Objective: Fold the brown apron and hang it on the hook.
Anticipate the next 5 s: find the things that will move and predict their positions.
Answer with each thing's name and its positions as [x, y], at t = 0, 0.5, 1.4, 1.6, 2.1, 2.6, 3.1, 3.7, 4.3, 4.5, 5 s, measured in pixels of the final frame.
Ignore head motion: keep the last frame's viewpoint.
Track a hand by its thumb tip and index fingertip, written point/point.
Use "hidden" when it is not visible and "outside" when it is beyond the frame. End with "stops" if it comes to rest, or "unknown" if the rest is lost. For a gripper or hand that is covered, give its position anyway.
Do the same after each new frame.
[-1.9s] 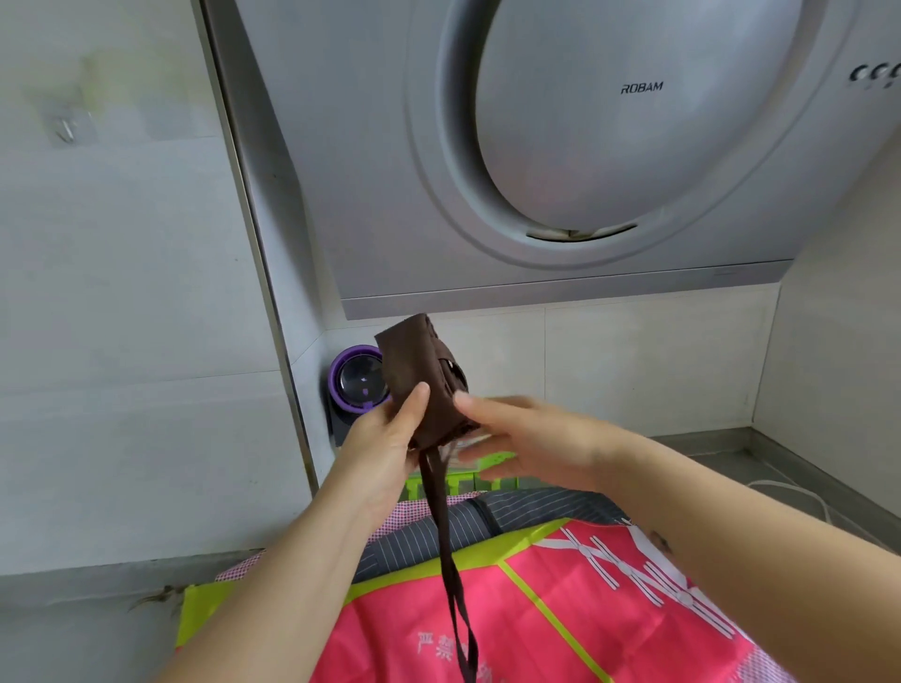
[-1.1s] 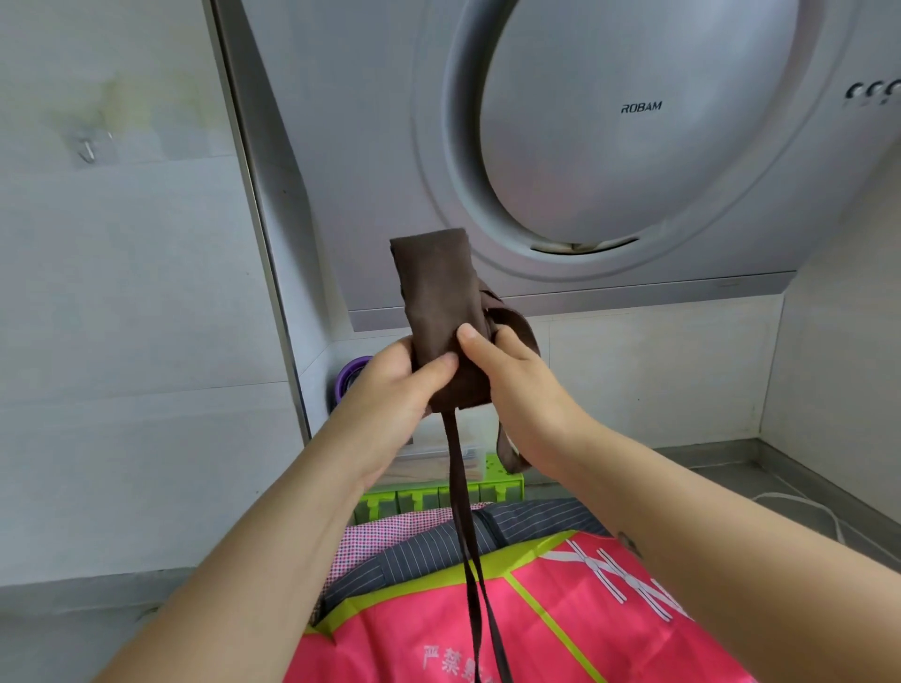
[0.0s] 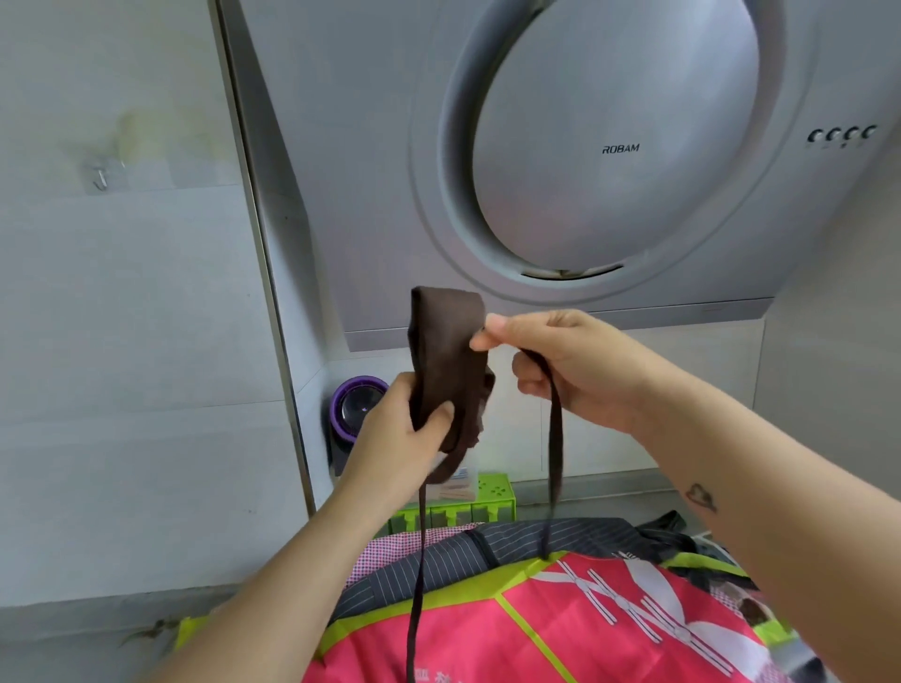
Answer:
brown apron: [450, 369] [480, 380] [418, 360] [420, 364] [445, 379] [409, 361] [401, 377] [376, 382] [391, 373] [398, 373] [418, 385]
left hand: [451, 393]/[449, 376] [474, 422]/[486, 388] [419, 385]/[436, 363] [421, 388]/[437, 368] [441, 410]/[459, 394] [408, 387]/[427, 367] [405, 399]/[419, 381] [381, 399]/[395, 388] [406, 398]/[419, 377] [416, 401]/[428, 378] [441, 408]/[441, 381]
right hand: [484, 323]/[472, 355] [514, 330]/[492, 334] [454, 427]/[426, 449] [450, 444]/[429, 450] [470, 381]/[460, 407] [441, 472]/[429, 494] [418, 469]/[439, 456] [445, 464]/[406, 430] [420, 423]/[415, 420] [421, 425]/[414, 425] [442, 413]/[451, 395]

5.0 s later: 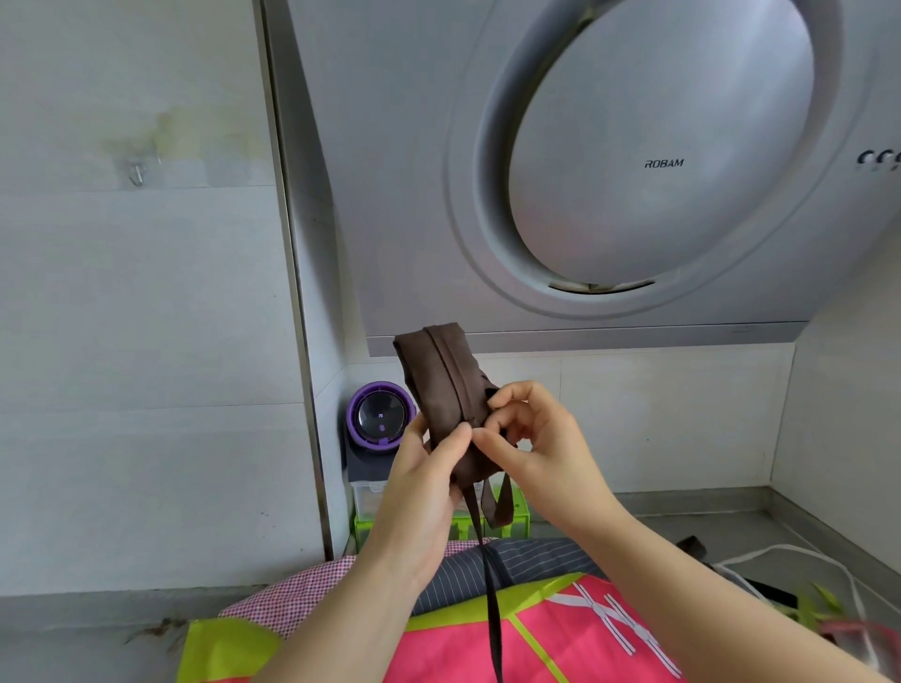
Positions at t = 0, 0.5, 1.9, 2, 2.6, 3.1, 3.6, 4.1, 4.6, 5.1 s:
brown apron: [449, 399] [468, 426] [507, 414] [499, 422] [523, 496] [473, 396] [454, 448] [454, 439] [531, 504] [514, 429]
left hand: [473, 424]/[472, 396] [478, 453]/[492, 427] [488, 434]/[496, 429] [488, 442]/[488, 435] [500, 504]/[501, 482] [452, 407]/[453, 393] [442, 454]/[436, 441] [437, 445]/[440, 433] [494, 502]/[517, 470] [490, 452]/[491, 418]
right hand: [473, 429]/[483, 412] [492, 388]/[520, 365] [507, 450]/[493, 462] [504, 455]/[488, 466] [506, 397]/[491, 429] [476, 481]/[463, 504] [520, 428]/[508, 439] [490, 442]/[500, 496] [518, 445]/[492, 451] [499, 476]/[515, 492]

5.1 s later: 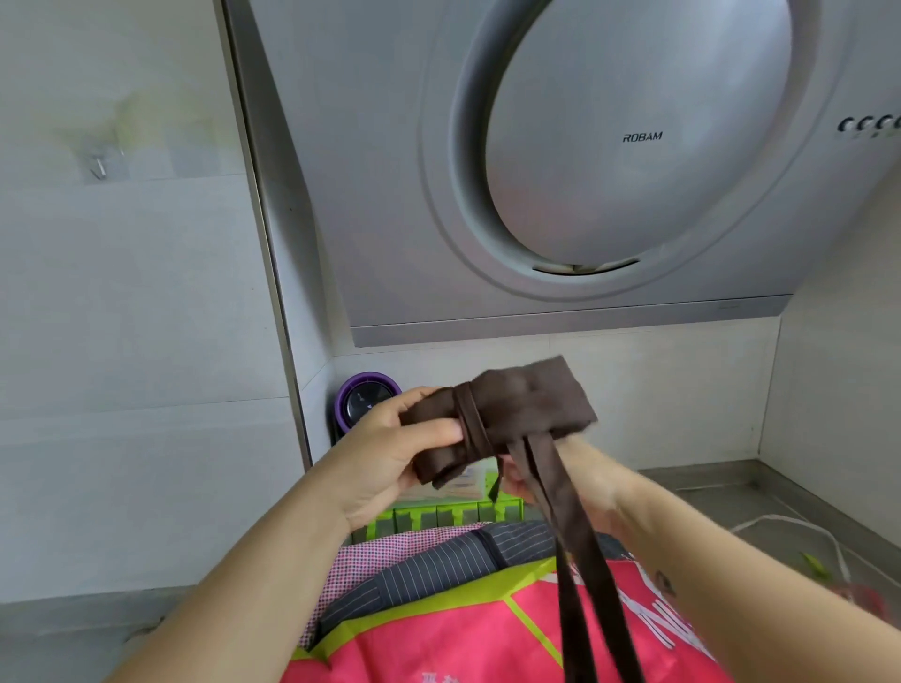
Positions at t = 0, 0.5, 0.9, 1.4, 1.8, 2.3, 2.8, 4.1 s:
brown apron: [496, 414] [455, 424] [467, 412] [453, 396] [457, 395] [449, 393] [471, 391] [441, 362]
left hand: [471, 438]/[472, 404] [449, 428]/[452, 422] [455, 419]/[457, 414] [439, 399]/[437, 400] [440, 399]/[438, 401] [430, 400]/[428, 398] [472, 401]/[477, 395] [443, 365]/[438, 357]
right hand: [484, 461]/[498, 477] [496, 419]/[475, 433] [480, 447]/[481, 443] [471, 441]/[468, 431] [461, 433]/[469, 468] [487, 418]/[482, 422] [485, 391]/[476, 383] [468, 361]/[458, 372]

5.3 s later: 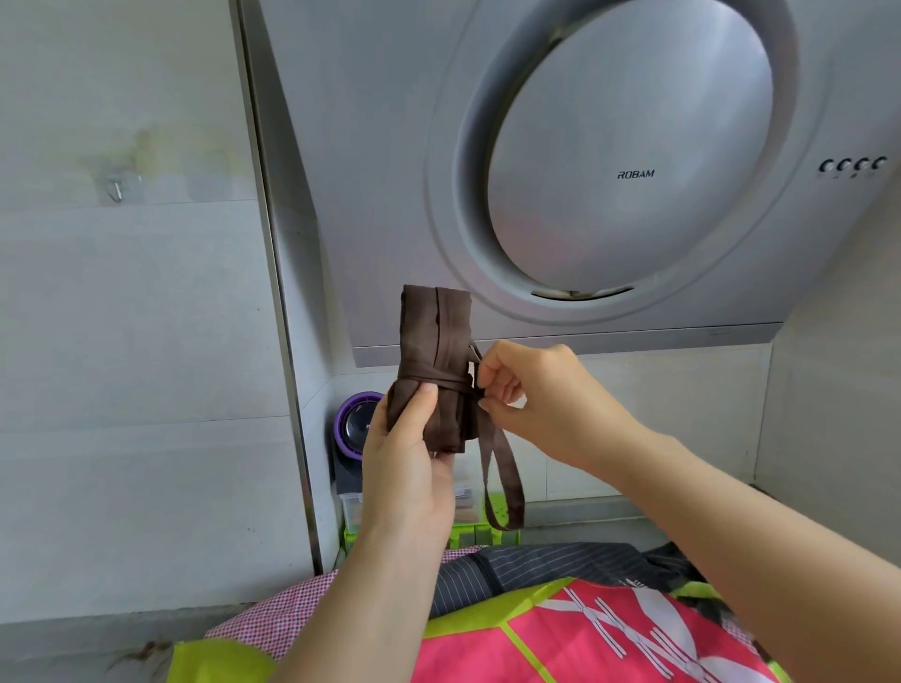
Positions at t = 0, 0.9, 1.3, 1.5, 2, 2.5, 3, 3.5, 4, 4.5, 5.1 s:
brown apron: [434, 370] [497, 390] [501, 400] [503, 403] [499, 423] [735, 440] outside outside outside outside outside
left hand: [434, 386]/[423, 366] [488, 389]/[475, 382] [484, 396]/[496, 395] [485, 387]/[501, 391] [498, 391]/[499, 379] [623, 355]/[634, 368] [814, 362]/[833, 409] outside outside outside outside
right hand: [489, 398]/[475, 387] [478, 387]/[472, 384] [492, 352]/[479, 361] [504, 356]/[486, 364] [503, 379]/[496, 381] [704, 414]/[725, 435] outside outside outside outside outside

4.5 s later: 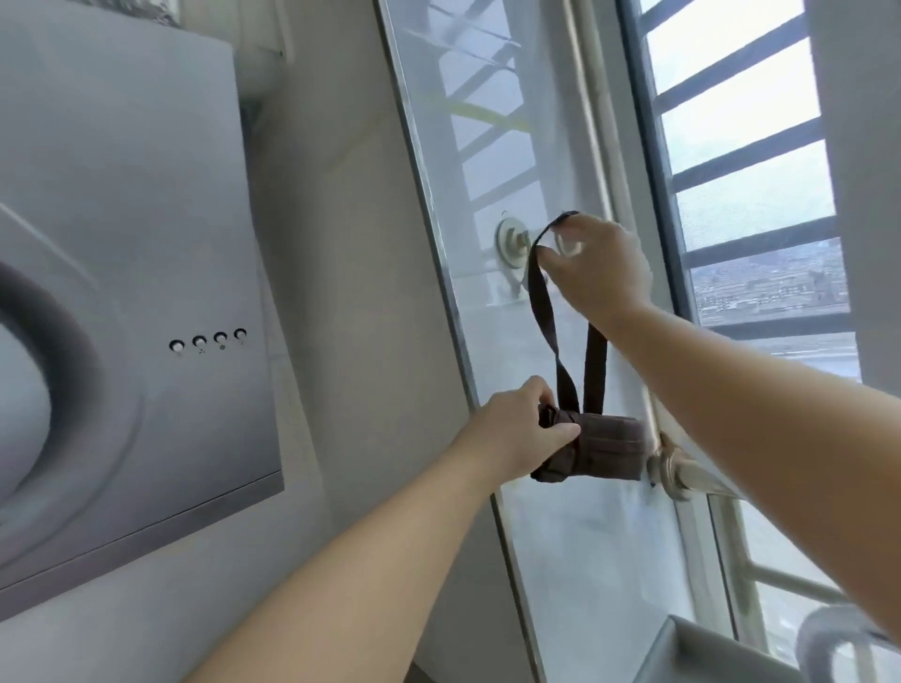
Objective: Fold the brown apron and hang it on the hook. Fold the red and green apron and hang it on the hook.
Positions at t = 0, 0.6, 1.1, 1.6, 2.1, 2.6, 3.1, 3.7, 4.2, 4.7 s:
brown apron: [587, 446] [613, 415] [611, 436] [611, 456] [616, 485] hidden hidden hidden hidden hidden
left hand: [577, 419]/[551, 409] [608, 399]/[585, 394] [617, 439]/[590, 423] [590, 476]/[583, 460] [452, 616]/[458, 590] outside outside outside unknown
right hand: [542, 241]/[548, 232] [575, 278]/[590, 263] [600, 386]/[598, 396] [606, 421]/[615, 411] [471, 552]/[446, 550] outside outside outside outside outside

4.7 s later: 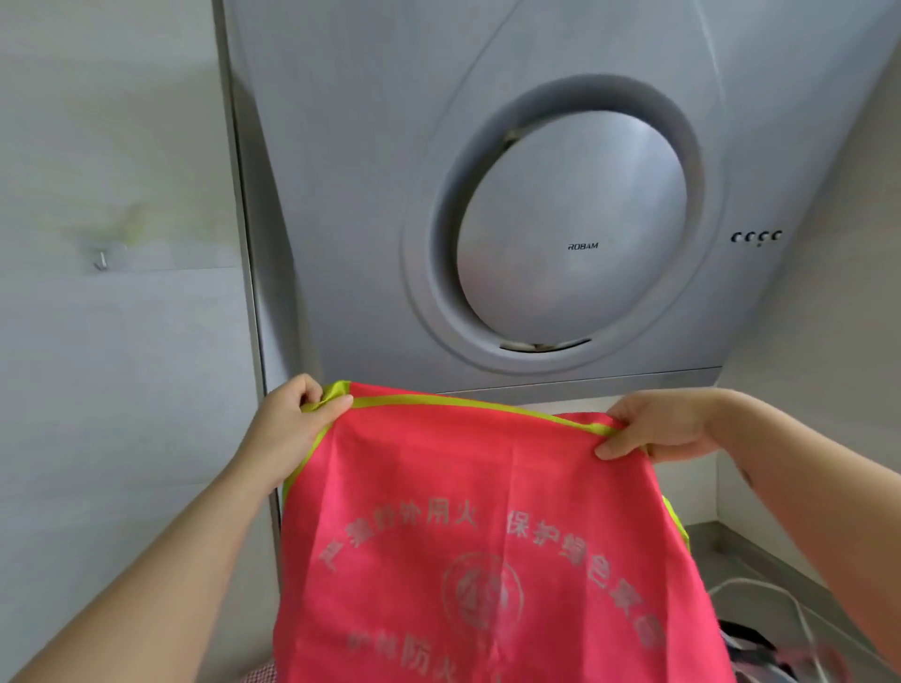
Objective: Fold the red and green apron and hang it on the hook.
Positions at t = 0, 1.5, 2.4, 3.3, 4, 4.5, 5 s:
red and green apron: [481, 577] [428, 508] [436, 499] [450, 501] [557, 496] [495, 536] outside
left hand: [351, 395]/[315, 407] [258, 381]/[232, 420] [265, 393]/[237, 425] [225, 381]/[233, 387] [215, 314]/[237, 310] [252, 422]/[274, 397] outside
right hand: [597, 473]/[582, 463] [564, 351]/[558, 356] [531, 355]/[543, 359] [600, 348]/[583, 342] [753, 293]/[739, 286] [667, 392]/[643, 387] outside/[727, 649]

